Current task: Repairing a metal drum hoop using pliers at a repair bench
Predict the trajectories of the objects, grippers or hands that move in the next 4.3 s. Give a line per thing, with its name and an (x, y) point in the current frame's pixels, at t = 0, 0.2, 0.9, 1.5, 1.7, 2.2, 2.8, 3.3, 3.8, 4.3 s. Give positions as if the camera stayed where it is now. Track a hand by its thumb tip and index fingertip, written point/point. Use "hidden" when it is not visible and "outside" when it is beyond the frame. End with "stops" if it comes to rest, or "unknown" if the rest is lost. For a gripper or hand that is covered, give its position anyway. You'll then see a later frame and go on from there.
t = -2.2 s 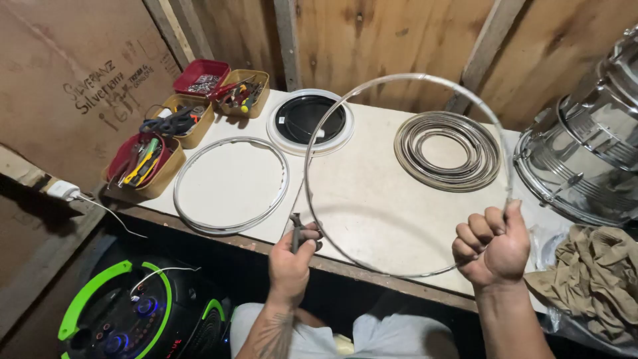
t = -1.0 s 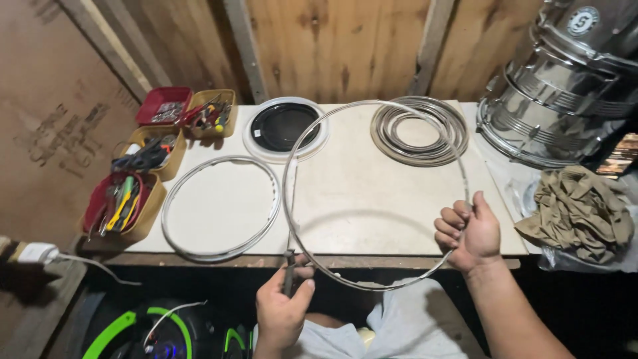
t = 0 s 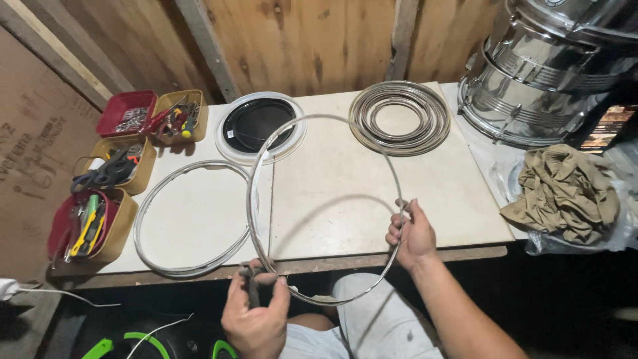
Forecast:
thin metal drum hoop with white scraps: (325, 209) (332, 197) (410, 108) (411, 102) (412, 100) (408, 107) (399, 104) (400, 110) (401, 103) (399, 104)
dark metal pliers: (251, 287) (247, 273) (363, 250) (367, 234) stops
left hand: (279, 277)/(274, 278) (273, 266)/(268, 264) (363, 269)/(375, 257) (370, 252)/(380, 243) stops
right hand: (413, 200)/(400, 204) (425, 183)/(413, 196) (531, 126)/(505, 153) (530, 124)/(503, 153) (532, 127)/(502, 156) (519, 122)/(495, 151) (515, 125)/(491, 157) (508, 119)/(488, 146) (514, 122)/(490, 153) (515, 126)/(489, 158)

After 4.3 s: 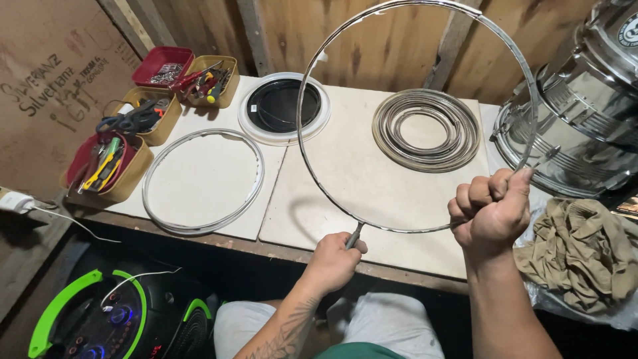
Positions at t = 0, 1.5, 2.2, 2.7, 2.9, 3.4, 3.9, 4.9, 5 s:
right hand: (532, 170)/(497, 195) (523, 163)/(495, 186) (524, 176)/(490, 201) (523, 173)/(493, 196) (524, 174)/(492, 197) (521, 180)/(485, 205) (517, 172)/(488, 195) (506, 182)/(479, 208) (509, 178)/(477, 200)

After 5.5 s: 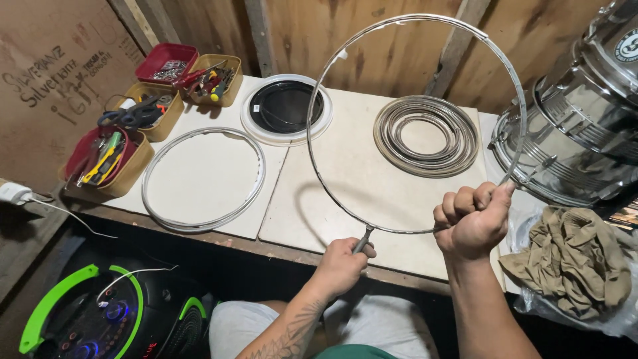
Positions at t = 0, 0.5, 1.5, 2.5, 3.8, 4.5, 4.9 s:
dark metal pliers: (363, 240) (362, 240) (364, 240) (366, 240) (349, 239) stops
left hand: (360, 258)/(373, 256) (361, 255)/(370, 258) (363, 256)/(377, 257) (363, 260)/(376, 257) (346, 255)/(356, 254) (342, 258)/(359, 249) (345, 258)/(361, 250)
right hand: (513, 184)/(481, 207) (512, 194)/(477, 217) (511, 194)/(476, 217) (511, 186)/(477, 208) (524, 162)/(494, 192) (528, 171)/(494, 204) (526, 171)/(492, 205)

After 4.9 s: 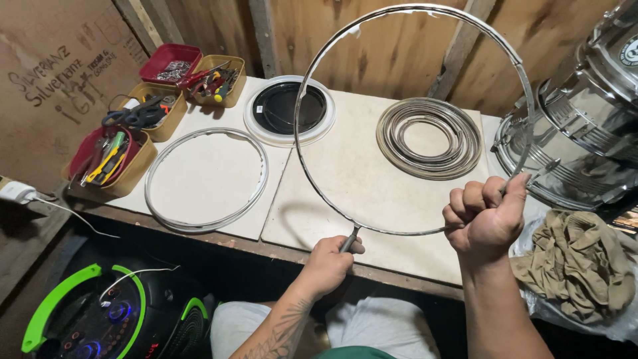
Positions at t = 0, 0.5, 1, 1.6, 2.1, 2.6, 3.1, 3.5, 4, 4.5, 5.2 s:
thin metal drum hoop with white scraps: (414, 120) (413, 123) (411, 135) (409, 131) (417, 130) (417, 129) stops
dark metal pliers: (350, 239) (350, 239) (355, 243) (354, 241) (357, 242) (359, 241) (355, 242) (358, 242) (359, 239) (358, 241) (364, 240)
left hand: (346, 260)/(362, 251) (350, 252)/(356, 258) (351, 260)/(364, 257) (355, 256)/(365, 253) (355, 257)/(367, 255) (356, 258)/(369, 256) (354, 256)/(361, 260) (355, 260)/(368, 257) (361, 256)/(370, 255) stops
right hand: (528, 174)/(493, 208) (526, 177)/(492, 210) (511, 173)/(484, 205) (512, 174)/(487, 207) (525, 173)/(494, 204) (522, 175)/(493, 208) (521, 174)/(491, 205) (522, 177)/(490, 210) (519, 184)/(487, 215) (519, 175)/(488, 206) (517, 181)/(484, 213)

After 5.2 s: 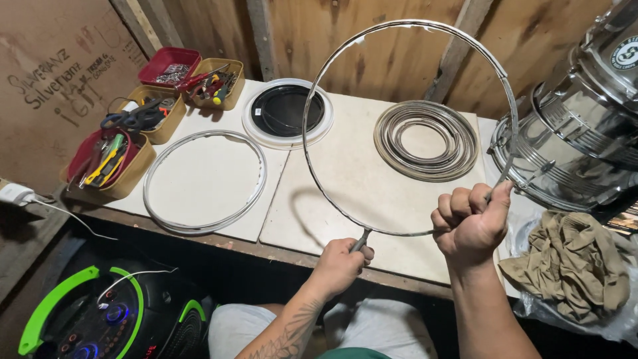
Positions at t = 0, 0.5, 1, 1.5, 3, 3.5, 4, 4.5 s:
thin metal drum hoop with white scraps: (410, 128) (413, 129) (425, 128) (417, 122) (373, 213) (372, 215) (370, 217) (368, 219)
dark metal pliers: (361, 241) (360, 246) (361, 243) (362, 240) (288, 224) stops
left hand: (357, 259)/(371, 259) (359, 261)/(368, 258) (357, 262)/(370, 256) (360, 254)/(369, 259) (297, 231)/(303, 228) (301, 234)/(308, 233) (303, 236)/(307, 237) (299, 235)/(304, 237)
right hand: (510, 182)/(479, 214) (511, 175)/(485, 203) (522, 179)/(490, 208) (518, 181)/(485, 213) (431, 225)/(424, 228) (436, 227)/(426, 228) (437, 229)/(434, 231) (434, 231)/(434, 230)

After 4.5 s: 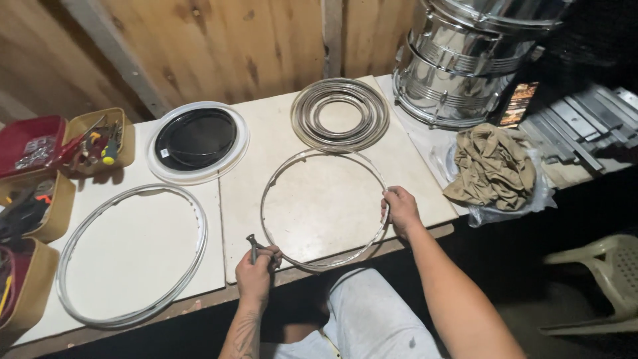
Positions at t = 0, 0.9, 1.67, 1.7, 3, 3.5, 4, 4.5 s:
thin metal drum hoop with white scraps: (325, 209) (332, 213) (333, 213) (332, 212) (342, 145) (339, 154) (338, 148) (339, 140)
dark metal pliers: (254, 249) (260, 271) (293, 276) (294, 274) (321, 271) (317, 271) (320, 268) (318, 265)
left hand: (267, 256)/(273, 256) (278, 269)/(279, 267) (310, 273)/(309, 273) (312, 272)/(312, 273) (326, 288)/(336, 277) (323, 285)/(330, 280) (323, 285)/(335, 275) (327, 276)/(329, 285)
right hand: (385, 192)/(384, 192) (390, 186)/(383, 185) (393, 184)/(385, 180) (392, 183)/(383, 182) (438, 142)/(424, 128) (424, 139)/(411, 131) (427, 139)/(413, 127) (435, 143)/(420, 127)

